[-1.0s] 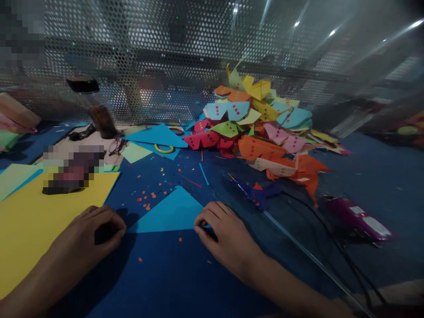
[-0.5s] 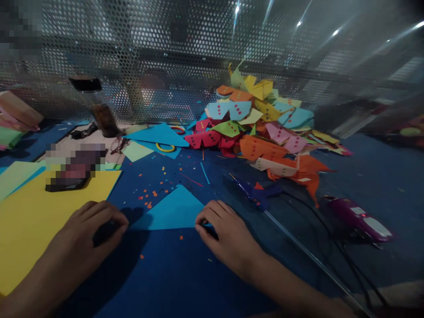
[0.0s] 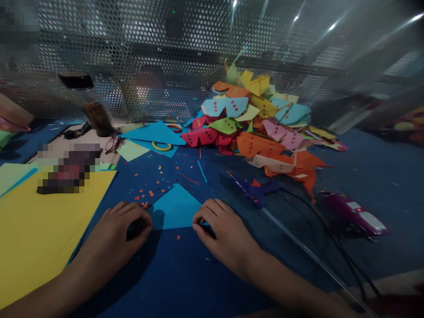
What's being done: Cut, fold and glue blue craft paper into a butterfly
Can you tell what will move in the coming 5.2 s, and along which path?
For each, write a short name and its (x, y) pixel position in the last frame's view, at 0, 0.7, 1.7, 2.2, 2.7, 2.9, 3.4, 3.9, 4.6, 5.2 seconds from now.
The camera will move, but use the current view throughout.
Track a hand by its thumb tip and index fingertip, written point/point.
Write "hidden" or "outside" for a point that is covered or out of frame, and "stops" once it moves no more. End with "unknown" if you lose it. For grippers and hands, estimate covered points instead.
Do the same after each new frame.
folded blue paper triangle: (174, 210) (172, 211) (175, 167) (166, 165) (198, 224) (196, 233) (186, 234) (176, 228) (182, 224) (181, 222)
left hand: (148, 225)/(147, 228) (131, 225)/(130, 228) (156, 214)/(156, 207) (166, 196)/(160, 210) (191, 210)/(177, 213) (191, 217)/(180, 221) (175, 217)/(169, 221) (167, 209)/(164, 212) (173, 208)/(179, 209) (168, 213)/(179, 219)
right hand: (196, 223)/(195, 226) (196, 223)/(195, 226) (210, 197)/(212, 204) (184, 207)/(184, 203) (226, 167)/(217, 168) (204, 182)/(214, 193) (198, 188)/(218, 200) (217, 226)/(190, 218) (193, 238)/(186, 232) (187, 238)/(186, 228)

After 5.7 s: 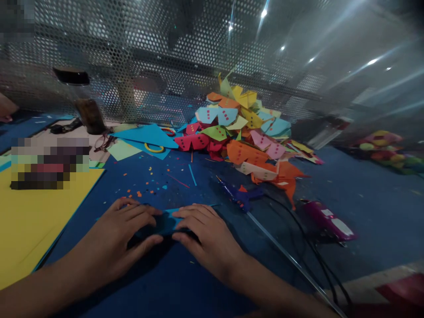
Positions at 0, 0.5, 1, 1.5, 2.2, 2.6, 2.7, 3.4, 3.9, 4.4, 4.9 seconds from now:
left hand: (160, 236)/(158, 229) (156, 229)/(160, 220) (157, 239)/(168, 226) (162, 249)/(170, 227) (164, 251)/(169, 229) (162, 251)/(170, 231) (162, 251)/(170, 231) (161, 250)/(168, 233) (161, 251)/(167, 236) (159, 252)/(165, 239) (159, 252)/(163, 241)
right hand: (172, 235)/(175, 231) (176, 222)/(182, 229) (178, 224)/(184, 230) (178, 225)/(182, 225) (172, 234)/(171, 227) (171, 232)/(171, 226) (171, 232)/(171, 226) (171, 233)/(170, 226) (172, 231)/(170, 225) (172, 231)/(171, 223) (179, 235)/(171, 223)

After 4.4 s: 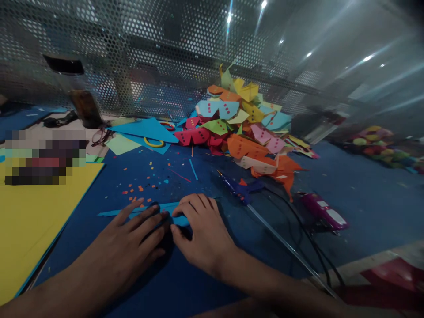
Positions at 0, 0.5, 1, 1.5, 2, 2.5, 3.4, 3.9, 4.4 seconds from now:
left hand: (164, 245)/(168, 232) (164, 245)/(166, 234) (165, 245)/(167, 234) (164, 247)/(170, 231) (164, 247)/(169, 235) (154, 248)/(161, 237) (150, 254)/(158, 238) (150, 253)/(159, 237) (146, 257)/(145, 247)
right hand: (175, 225)/(174, 216) (182, 228)/(174, 217) (194, 228)/(179, 216) (203, 228)/(184, 216) (182, 226)/(182, 220) stops

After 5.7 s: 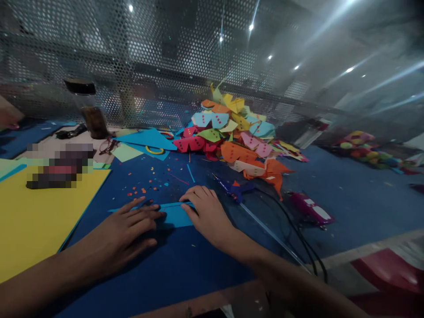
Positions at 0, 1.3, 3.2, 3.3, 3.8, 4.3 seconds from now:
folded blue paper triangle: (171, 215) (149, 185) (158, 193) (159, 193) (159, 192) (157, 187)
scissors with yellow and red handles: (158, 148) (158, 148) hidden (160, 142) (164, 130) (175, 129)
flat blue paper triangle: (148, 140) (148, 140) hidden (141, 140) (139, 143) (139, 143)
left hand: (152, 239)/(158, 232) (132, 186)/(131, 195) (139, 192)/(138, 201) (139, 192)/(138, 201) (139, 192)/(137, 201) (135, 191)/(134, 200)
right hand: (183, 205)/(180, 203) (166, 151)/(163, 141) unknown

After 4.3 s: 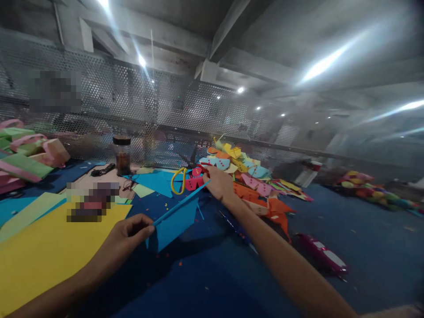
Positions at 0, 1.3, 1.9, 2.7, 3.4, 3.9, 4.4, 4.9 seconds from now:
folded blue paper triangle: (174, 223) (163, 215) (168, 225) (170, 231) (172, 233) (169, 239) (164, 232) (154, 218)
scissors with yellow and red handles: (187, 171) (213, 201) (207, 217) (206, 216) (205, 216) (203, 217) (203, 218) (192, 235)
left hand: (157, 225)/(153, 234) (153, 218)/(148, 221) (157, 226)/(151, 229) (162, 232)/(154, 232) (158, 235)/(158, 240) (165, 238)/(157, 233) (160, 229)/(150, 231) (152, 217)/(145, 217)
right hand: (206, 173)/(202, 170) (214, 206)/(199, 204) (187, 222)/(193, 218) (185, 223)/(192, 217) (184, 224)/(191, 218) (183, 226)/(191, 220) (184, 227)/(189, 221) (182, 246)/(185, 239)

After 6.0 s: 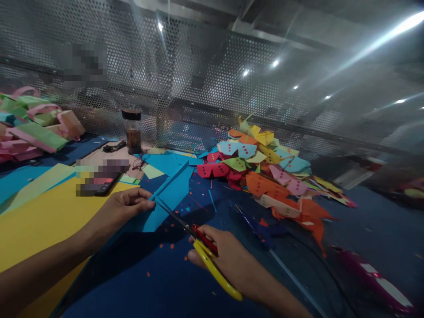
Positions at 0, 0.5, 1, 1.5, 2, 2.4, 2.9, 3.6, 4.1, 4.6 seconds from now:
folded blue paper triangle: (162, 201) (152, 192) (157, 200) (160, 204) stops
scissors with yellow and red handles: (197, 240) (209, 234) (203, 241) (200, 244) (198, 244) stops
left hand: (157, 202)/(151, 201) (150, 193)/(141, 191) (152, 201)/(144, 199) (154, 207)/(146, 203) stops
right hand: (186, 258)/(197, 253) (197, 251)/(207, 249) (193, 259)/(206, 259) (191, 262)/(204, 261) (190, 262)/(204, 262) (190, 263)/(205, 263) (189, 262)/(205, 263) (187, 262)/(205, 263) stops

